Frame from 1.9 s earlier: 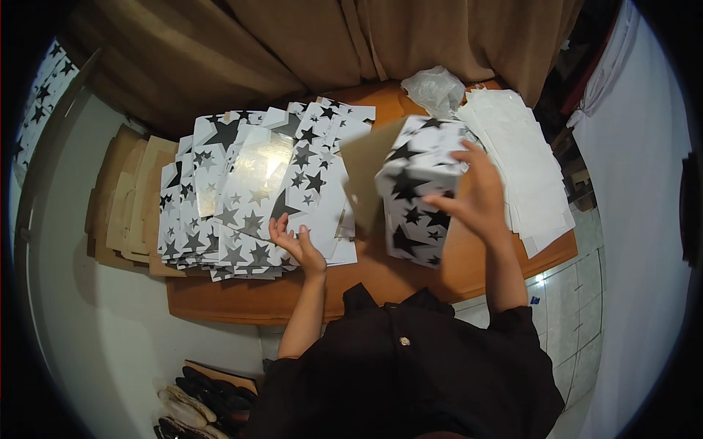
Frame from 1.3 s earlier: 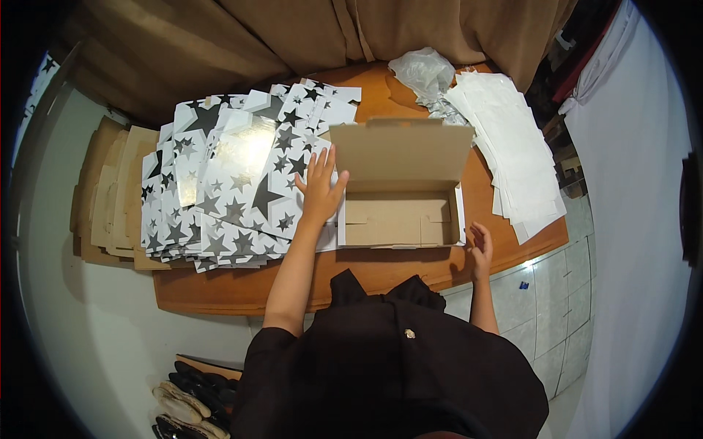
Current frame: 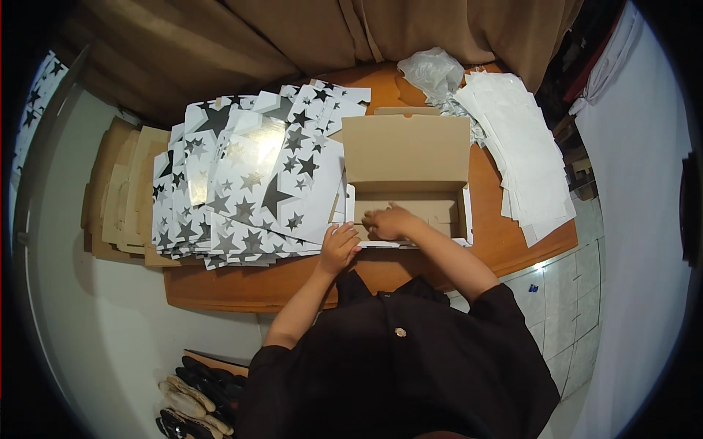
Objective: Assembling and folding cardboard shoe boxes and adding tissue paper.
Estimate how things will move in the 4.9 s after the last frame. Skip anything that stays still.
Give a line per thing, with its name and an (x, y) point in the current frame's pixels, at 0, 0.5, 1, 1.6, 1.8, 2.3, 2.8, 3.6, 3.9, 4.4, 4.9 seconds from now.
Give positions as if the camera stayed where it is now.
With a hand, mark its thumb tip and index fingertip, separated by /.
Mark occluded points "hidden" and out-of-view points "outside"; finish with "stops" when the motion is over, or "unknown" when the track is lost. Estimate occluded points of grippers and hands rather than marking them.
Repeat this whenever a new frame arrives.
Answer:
star-patterned shoe box: (406, 198) (405, 188) (413, 186) (413, 180) (413, 180) (413, 180) (413, 180) (413, 180) (413, 180) (413, 180) (415, 173)
white tissue paper sheet: (521, 151) (521, 151) (520, 151) (493, 190) (461, 197) (411, 183) (445, 144) (415, 194) (417, 197) (414, 205) (414, 189)
left hand: (362, 248)/(358, 241) (357, 240)/(359, 230) (351, 227)/(349, 214) (391, 200)/(384, 184) (412, 192)/(406, 184) (376, 183)/(373, 181) (381, 206)/(372, 168) (383, 202)/(368, 171) (396, 200)/(404, 176) (414, 223)/(427, 216) (403, 241)/(404, 236)
right hand: (373, 231)/(366, 219) (478, 178)/(477, 165) (516, 205)/(518, 200) (462, 213)/(460, 207) (413, 244)/(412, 239) (408, 244)/(412, 222) (470, 178)/(453, 157) (461, 204)/(471, 190) (461, 202)/(465, 192) (487, 177)/(487, 172) (467, 155)/(468, 149)

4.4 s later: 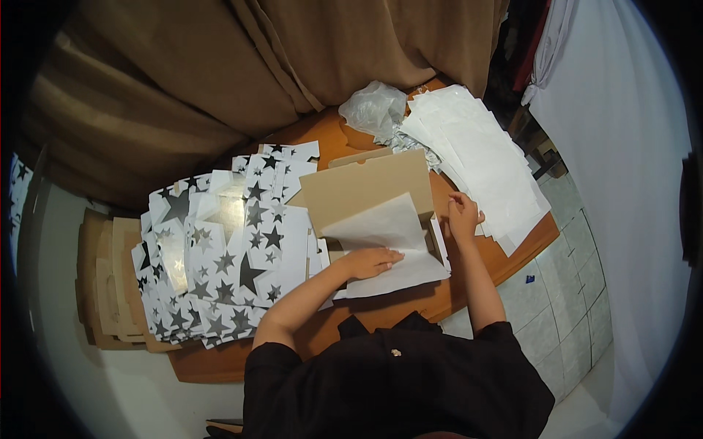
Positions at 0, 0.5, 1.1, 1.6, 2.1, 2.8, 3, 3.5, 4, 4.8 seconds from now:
small silica gel packet: hidden hidden (459, 181) (416, 243) (405, 243) (402, 246) (400, 248) (407, 235) (407, 237) (378, 261)
left hand: (389, 267)/(400, 256) (380, 291)/(381, 284) (370, 255)/(373, 241) (364, 245)/(367, 239) (355, 234)/(365, 224) (353, 230)/(363, 206) (354, 225)/(364, 205) (360, 232)/(365, 220) (363, 248)/(365, 244) (367, 295)/(365, 262)
right hand: (451, 203)/(450, 197) (427, 184)/(427, 176) (467, 181)/(461, 182) (414, 246)/(415, 245) (417, 243)/(418, 242) (415, 247)/(416, 246) (414, 248)/(414, 247) (419, 237)/(419, 237) (419, 238)/(420, 237) (440, 187)/(452, 176)

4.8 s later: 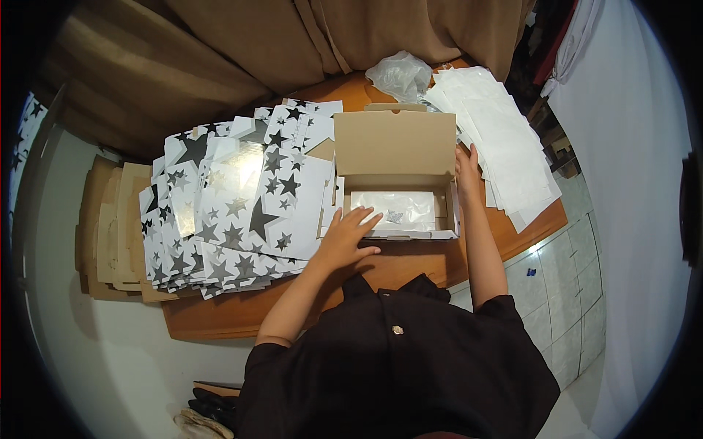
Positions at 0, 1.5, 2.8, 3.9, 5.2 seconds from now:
star-patterned shoe box: (395, 187) (396, 204) (390, 197) (391, 196) (325, 181)
left hand: (378, 251)/(380, 216) (382, 248)/(384, 241) (369, 234)/(365, 218) (368, 233)/(365, 218) (294, 240)/(281, 226)
right hand: (458, 153)/(470, 146) (429, 234)/(440, 226) (428, 227)/(433, 218) (406, 228)/(406, 210) (407, 206)/(424, 164)

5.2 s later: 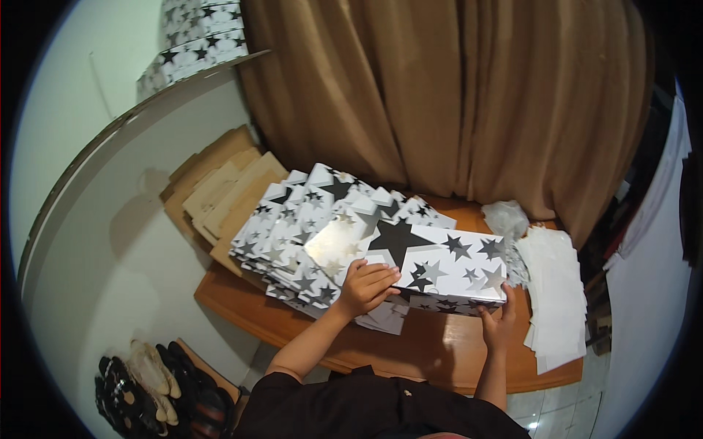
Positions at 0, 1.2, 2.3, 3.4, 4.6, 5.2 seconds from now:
star-patterned shoe box: (436, 267) (155, 43) (152, 50) hidden hidden hidden
star-patterned shoe box: (357, 244) (357, 244) (357, 244) (373, 274) (400, 291) (457, 303)
left hand: (396, 292)/(397, 277) (166, 119)/(157, 93) (164, 122)/(158, 94) (343, 312)/(355, 302) (281, 252)/(300, 253) (405, 276)/(416, 278)
right hand: (477, 310)/(501, 285) (180, 6)/outside (174, 32)/(183, 22) (374, 303)/(377, 294) (500, 324)/(515, 311) (540, 326)/(522, 312)

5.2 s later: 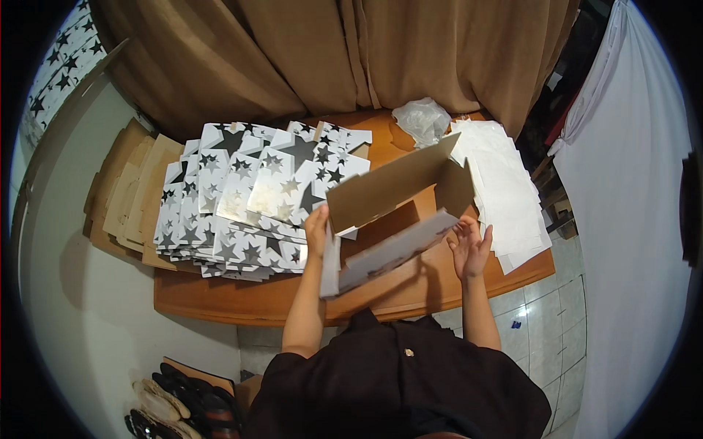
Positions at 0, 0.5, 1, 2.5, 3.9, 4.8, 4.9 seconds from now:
star-patterned shoe box: (393, 217) (405, 242) (400, 239) (400, 214) (410, 225) (400, 226) (402, 223)
left hand: (318, 208)/(333, 206) (314, 205)/(329, 206) (322, 230)/(335, 230) (321, 215)/(321, 211) (389, 241)/(388, 208) (337, 228)/(331, 207) (317, 222)/(297, 206)
right hand: (489, 227)/(464, 215) (461, 223)/(448, 225) (459, 208)/(445, 212) (447, 210)/(456, 203) (482, 230)/(481, 219) (438, 232)/(448, 206) (439, 241)/(439, 225)

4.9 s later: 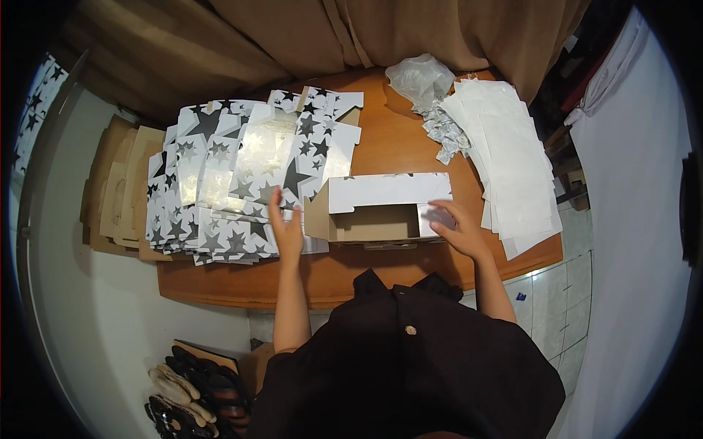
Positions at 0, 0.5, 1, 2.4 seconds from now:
star-patterned shoe box: (389, 209) (391, 208) (391, 207) (404, 207)
left hand: (296, 207)/(275, 191) (353, 216)/(322, 190) (353, 220)/(329, 200) (365, 237)/(347, 216)
right hand: (432, 228)/(433, 208) (430, 241)/(437, 224) (423, 236)/(424, 219) (454, 236)/(464, 226)

